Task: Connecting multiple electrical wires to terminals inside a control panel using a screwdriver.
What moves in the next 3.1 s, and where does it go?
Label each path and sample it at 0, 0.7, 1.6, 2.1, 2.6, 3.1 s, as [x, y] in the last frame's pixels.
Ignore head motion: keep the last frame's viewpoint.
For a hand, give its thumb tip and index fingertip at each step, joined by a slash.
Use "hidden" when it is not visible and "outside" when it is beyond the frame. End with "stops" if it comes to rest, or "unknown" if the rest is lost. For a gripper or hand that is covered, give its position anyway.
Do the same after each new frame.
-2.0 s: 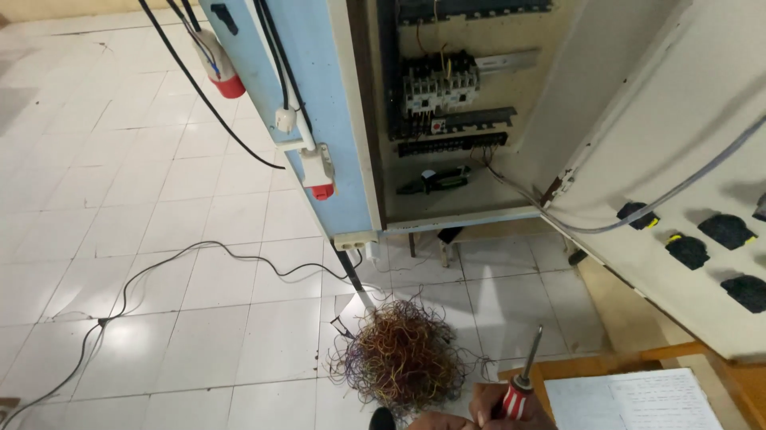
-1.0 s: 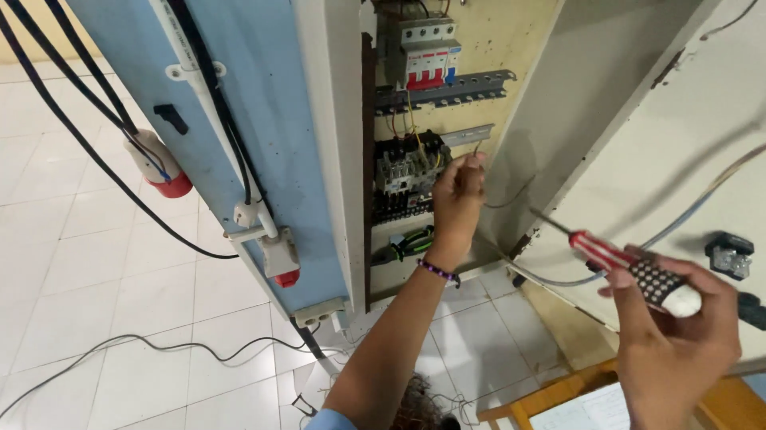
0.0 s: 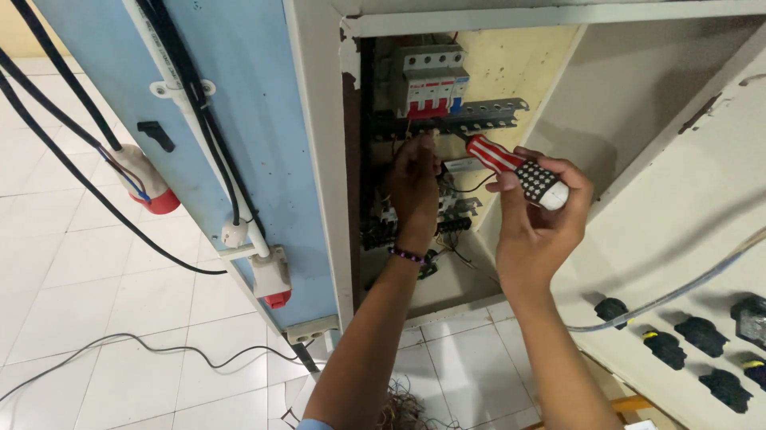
red stars-and-stripes screwdriver: [503, 162] [489, 157] [485, 162] [489, 166] [481, 162] [483, 161]
short black wire: [464, 191] [464, 189] [463, 164] [465, 184] [471, 180] [472, 183]
right hand: [512, 171]/[545, 161] [504, 178]/[522, 158] [489, 173]/[508, 153] [489, 174]/[509, 161] [479, 180]/[490, 171] [479, 180]/[502, 162]

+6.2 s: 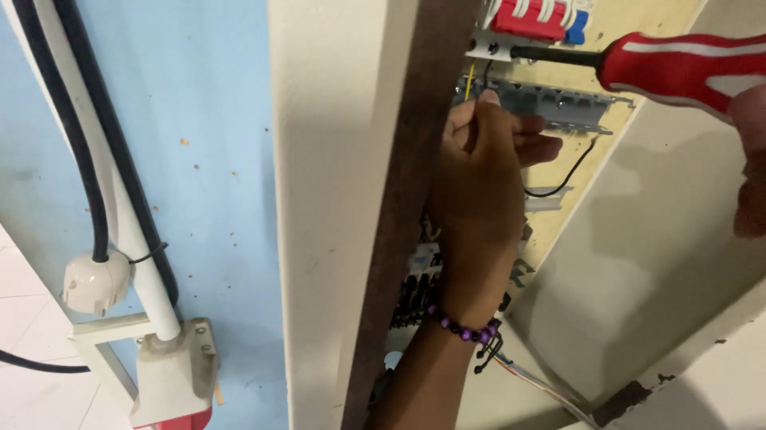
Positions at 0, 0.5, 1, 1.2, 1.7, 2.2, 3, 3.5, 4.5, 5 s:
red stars-and-stripes screwdriver: hidden hidden [710, 129] [765, 101] outside outside outside [744, 100] outside outside
short black wire: [536, 195] [542, 184] [546, 181] [557, 185] [572, 184] hidden hidden hidden hidden hidden
left hand: [487, 98]/[529, 123] [495, 92]/[512, 104] [502, 95]/[512, 106] [507, 101]/[518, 113] [515, 98]/[520, 112] [516, 91]/[517, 112] [493, 107]/[505, 108] [500, 107]/[509, 113] [517, 88]/[529, 113] [520, 83]/[532, 109]

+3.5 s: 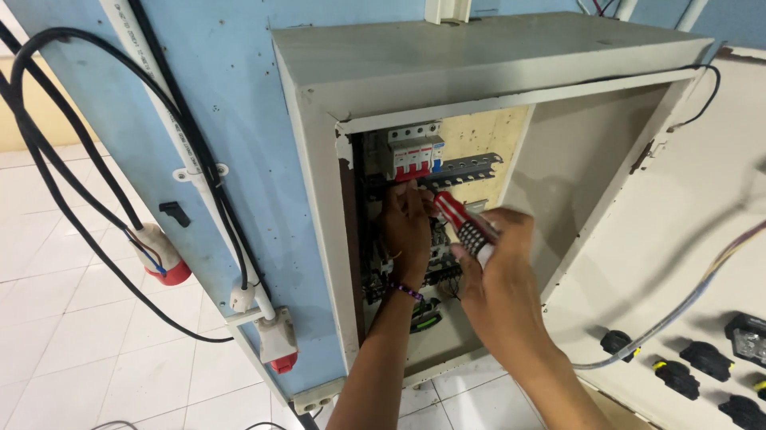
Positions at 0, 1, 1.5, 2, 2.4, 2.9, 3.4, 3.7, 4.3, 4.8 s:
right hand: [470, 229]/[495, 224] [460, 248]/[490, 221] [459, 254]/[488, 222] [458, 248]/[491, 225] [463, 237]/[488, 227] [457, 244]/[488, 225] [445, 241]/[481, 235] [469, 212]/[467, 256] [440, 244]/[454, 238] [449, 217]/[449, 236]

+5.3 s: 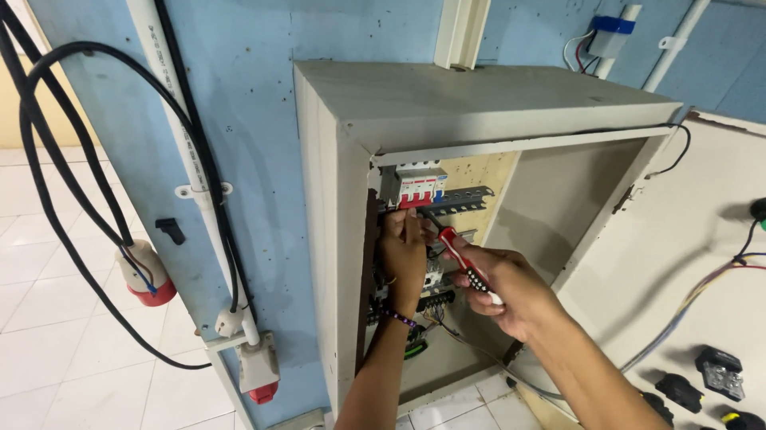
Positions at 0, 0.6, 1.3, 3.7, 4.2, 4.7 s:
red stars-and-stripes screwdriver: [458, 253] [455, 247] [456, 244] hidden hidden [479, 407]
short yellow wire: hidden hidden hidden [412, 248] [412, 248] [389, 248]
left hand: [413, 211]/[421, 218] [412, 208]/[424, 218] [412, 212]/[421, 216] [466, 302]/[462, 296] [451, 284]/[449, 274] [397, 268]/[402, 264]
right hand: [455, 239]/[449, 263] [439, 263]/[448, 245] [453, 254]/[444, 252] unknown

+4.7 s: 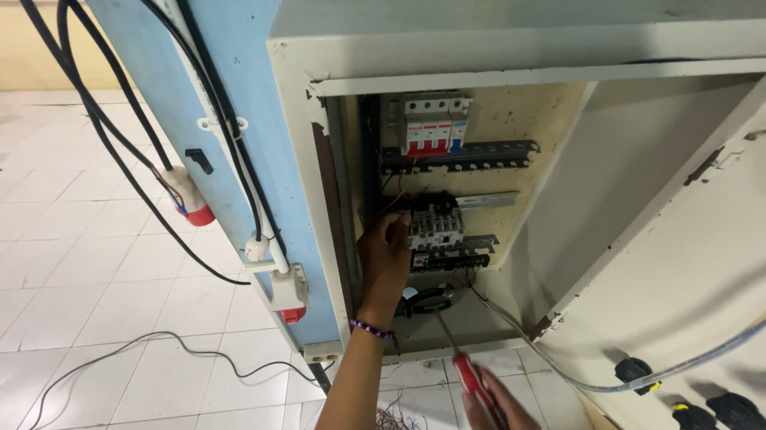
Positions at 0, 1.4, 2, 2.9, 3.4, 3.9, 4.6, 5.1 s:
red stars-and-stripes screwdriver: [467, 373] [451, 301] [483, 278] [474, 314] [471, 322] [465, 316] [462, 297] [458, 294]
short yellow wire: [397, 198] [401, 202] [412, 191] [420, 209] [419, 205] [416, 199] [434, 201] [434, 199]
left hand: [405, 220]/[413, 217] [399, 234]/[399, 225] [411, 242]/[417, 232] [432, 241]/[432, 230] [425, 238]/[428, 230] [426, 258]/[426, 250] [429, 219]/[429, 210] [429, 216]/[430, 209]
right hand: [463, 388]/[479, 356] [447, 310]/[455, 291] [490, 285]/[475, 277] [477, 323]/[465, 314] [476, 329]/[467, 316] [471, 323]/[458, 315] [459, 309]/[469, 291] [467, 298]/[460, 281]

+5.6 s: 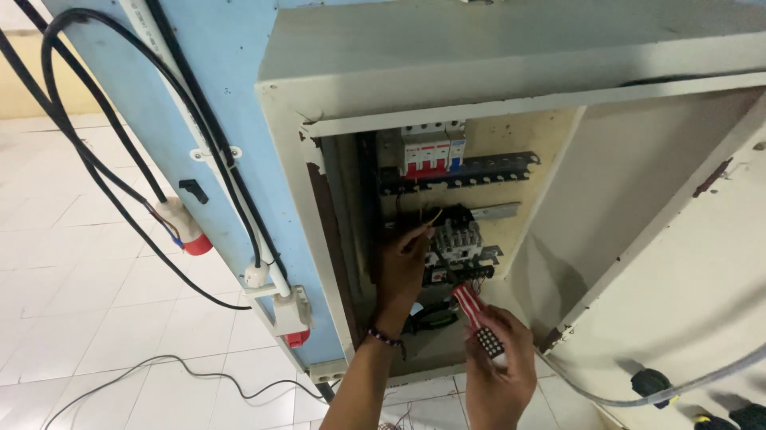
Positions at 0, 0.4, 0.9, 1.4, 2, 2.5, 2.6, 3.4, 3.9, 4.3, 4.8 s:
red stars-and-stripes screwdriver: [472, 309] [465, 307] [459, 307] [457, 306] [462, 302] [467, 299] [466, 298] [453, 304] [463, 302] stops
short yellow wire: [434, 217] [433, 219] [419, 214] stops
right hand: [466, 330]/[485, 308] [471, 329]/[492, 323] [457, 332]/[464, 321] [459, 327]/[475, 315] [460, 325]/[472, 315] [469, 320]/[476, 315] [466, 320]/[474, 314] [450, 321]/[458, 310] [457, 322]/[486, 307] [457, 328]/[475, 317] [459, 329]/[470, 319]

